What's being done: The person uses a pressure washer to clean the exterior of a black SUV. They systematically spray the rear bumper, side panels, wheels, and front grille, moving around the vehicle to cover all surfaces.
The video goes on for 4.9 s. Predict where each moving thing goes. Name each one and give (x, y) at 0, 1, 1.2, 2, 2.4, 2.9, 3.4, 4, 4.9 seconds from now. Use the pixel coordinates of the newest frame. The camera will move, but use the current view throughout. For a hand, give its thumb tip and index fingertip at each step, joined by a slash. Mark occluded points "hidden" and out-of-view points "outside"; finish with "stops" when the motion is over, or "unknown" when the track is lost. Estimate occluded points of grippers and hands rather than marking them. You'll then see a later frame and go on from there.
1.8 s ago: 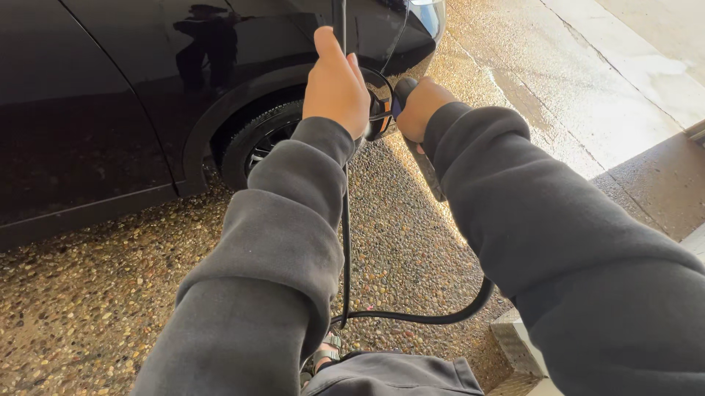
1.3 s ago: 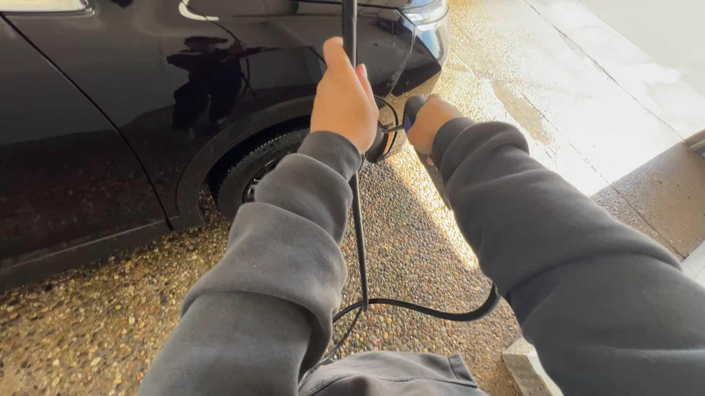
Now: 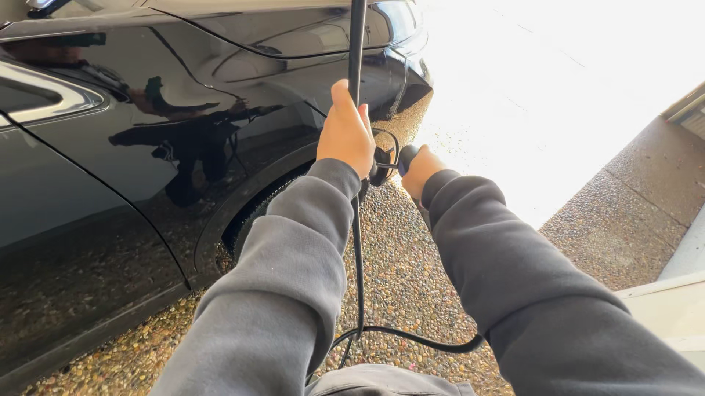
black pressure washer spray gun: (407, 160) (411, 159) (412, 162) (411, 162) (422, 175) (462, 205) (635, 162) (578, 118) outside
black pressure hose: (357, 209) (358, 210) (358, 209) (365, 204) (359, 195) (347, 191) (393, 106) (453, 73) (464, 12)
left hand: (363, 105)/(346, 85) (364, 111)/(348, 95) (365, 111)/(351, 96) (372, 114)/(356, 97) (364, 110)/(348, 93) (335, 111)/(316, 96) (410, 99)/(391, 87) (441, 15)/outside (465, 2)/outside
right hand: (411, 177)/(409, 164) (411, 177)/(426, 161) (412, 178)/(427, 165) (418, 177)/(426, 164) (422, 187)/(435, 177) (469, 229)/(474, 200) (651, 200)/(647, 165) (595, 137)/(582, 122) outside

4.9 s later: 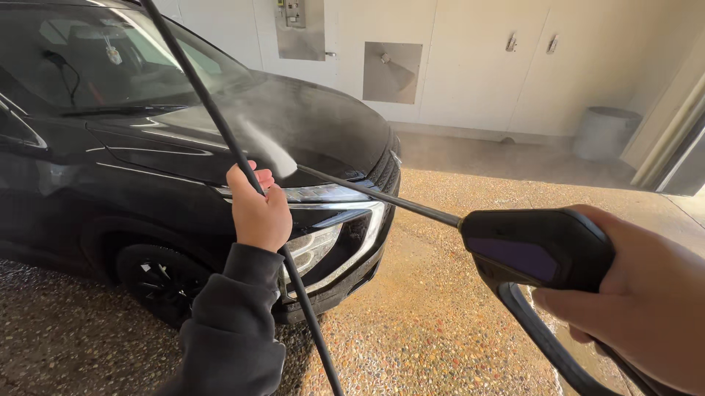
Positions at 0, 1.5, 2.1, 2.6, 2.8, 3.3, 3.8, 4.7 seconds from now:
black pressure washer spray gun: (534, 249) (620, 155) (691, 164) outside outside (674, 176) (633, 150) (624, 125)
black pressure hose: (262, 198) (422, 217) (510, 275) (564, 269) (578, 237) (566, 189) (544, 186) (591, 165)
left hand: (270, 190)/(251, 167) (436, 222)/(431, 222) (522, 272)/(513, 275) (567, 267)/(565, 278) (582, 247)/(579, 255) (567, 193)/(567, 197) (548, 189)/(547, 190) (590, 171)/(594, 173)
right hand: (538, 304)/(544, 252) (638, 180)/(615, 152) outside/(686, 168) outside outside (695, 188)/(664, 172) (649, 158)/(623, 141) (635, 130)/(613, 119)

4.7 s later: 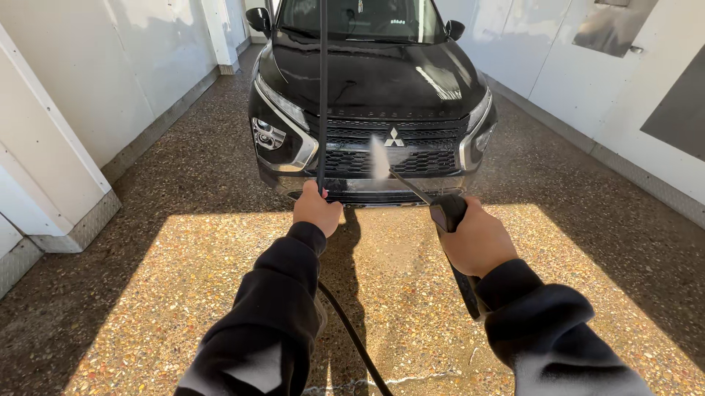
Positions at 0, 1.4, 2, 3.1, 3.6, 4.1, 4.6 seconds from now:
black pressure washer spray gun: (447, 211) (500, 211) (529, 193) (602, 134) (593, 107) (552, 93) (564, 115)
black pressure hose: (321, 185) (356, 173) (403, 180) (478, 158) (495, 153) (486, 148) (481, 134)
left hand: (338, 204)/(321, 195) (373, 194)/(358, 189) (420, 198)/(407, 195) (492, 173)/(482, 175) (509, 168)/(502, 174) (503, 163)/(490, 159) (500, 142)/(478, 139)
right hand: (436, 221)/(462, 201) (499, 231)/(513, 208) (529, 212)/(534, 187) (606, 146)/(603, 129) (600, 119)/(595, 102) (559, 105)/(557, 85) (568, 125)/(566, 108)

